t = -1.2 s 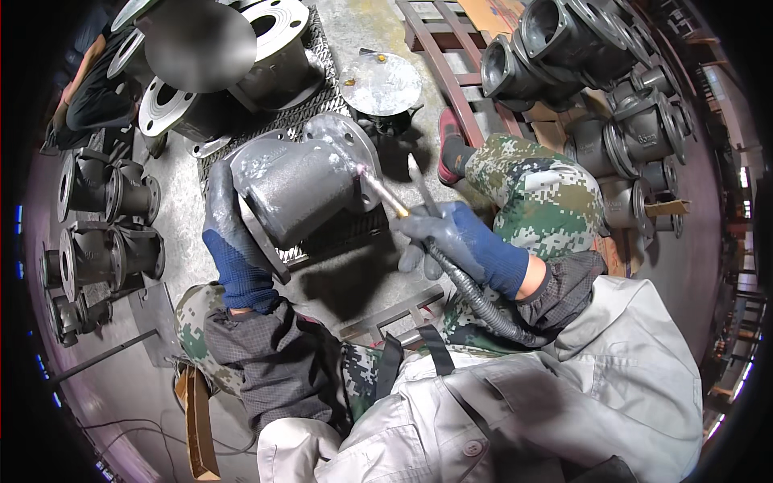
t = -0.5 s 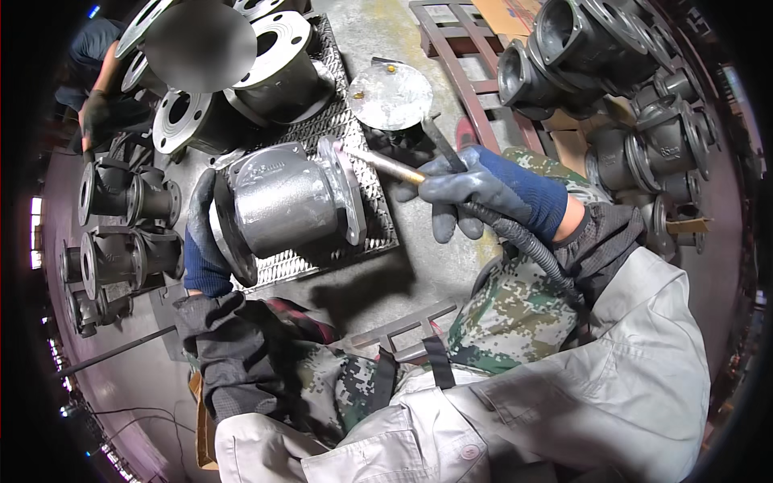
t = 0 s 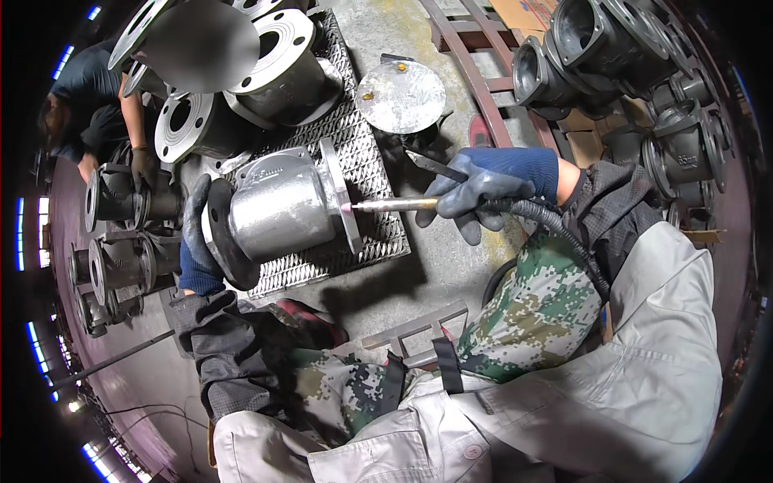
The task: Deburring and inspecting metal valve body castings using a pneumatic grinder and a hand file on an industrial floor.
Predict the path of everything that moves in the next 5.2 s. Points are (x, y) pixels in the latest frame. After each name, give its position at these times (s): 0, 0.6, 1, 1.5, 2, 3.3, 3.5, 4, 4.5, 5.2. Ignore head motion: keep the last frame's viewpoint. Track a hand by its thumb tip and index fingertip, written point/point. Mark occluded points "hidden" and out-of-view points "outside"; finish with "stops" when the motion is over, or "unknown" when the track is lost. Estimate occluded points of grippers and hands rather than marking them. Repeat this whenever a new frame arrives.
gray flanged valve body casting: (283, 209) (288, 214) (291, 220) (297, 214) (296, 211) (275, 203) (276, 204) (292, 227) (277, 236) (277, 236)
pneumatic pencil grinder with hose: (423, 204) (401, 188) (334, 285) (315, 311) (290, 305) (311, 282) (313, 284) (309, 315) (293, 315) (284, 316)
pointed metal hand file: (438, 168) (431, 158) (356, 267) (327, 304) (304, 286) (331, 284) (327, 291) (318, 309) (301, 297) (289, 287)
left hand: (200, 202)/(205, 175) (196, 200)/(225, 186) (208, 213)/(231, 220) (210, 214)/(229, 214) (210, 221)/(234, 205) (199, 229)/(239, 207) (198, 242)/(233, 213) (221, 272)/(243, 254) (289, 326)/(301, 324) (274, 316)/(299, 314)
right hand: (447, 205)/(433, 216) (413, 198)/(407, 205) (348, 305)/(341, 290) (315, 327)/(308, 316) (287, 327)/(281, 317) (316, 304)/(308, 285) (321, 311)/(301, 270) (310, 330)/(296, 298) (292, 327)/(287, 305) (277, 328)/(277, 314)

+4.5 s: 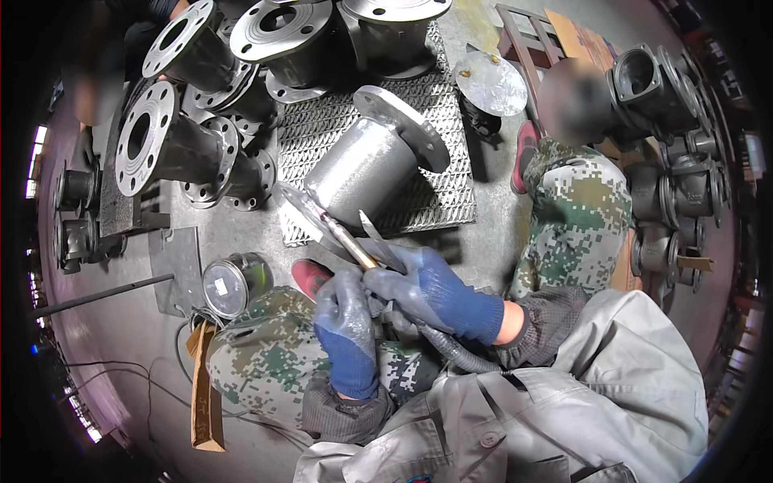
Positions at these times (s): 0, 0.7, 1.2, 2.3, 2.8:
pointed metal hand file: (382, 243) (388, 224) (394, 231) (398, 235) (397, 240)
left hand: (345, 279)/(357, 279) (351, 260)/(383, 260) (356, 263)/(397, 271) (368, 273)/(398, 283) (364, 276)/(396, 287)

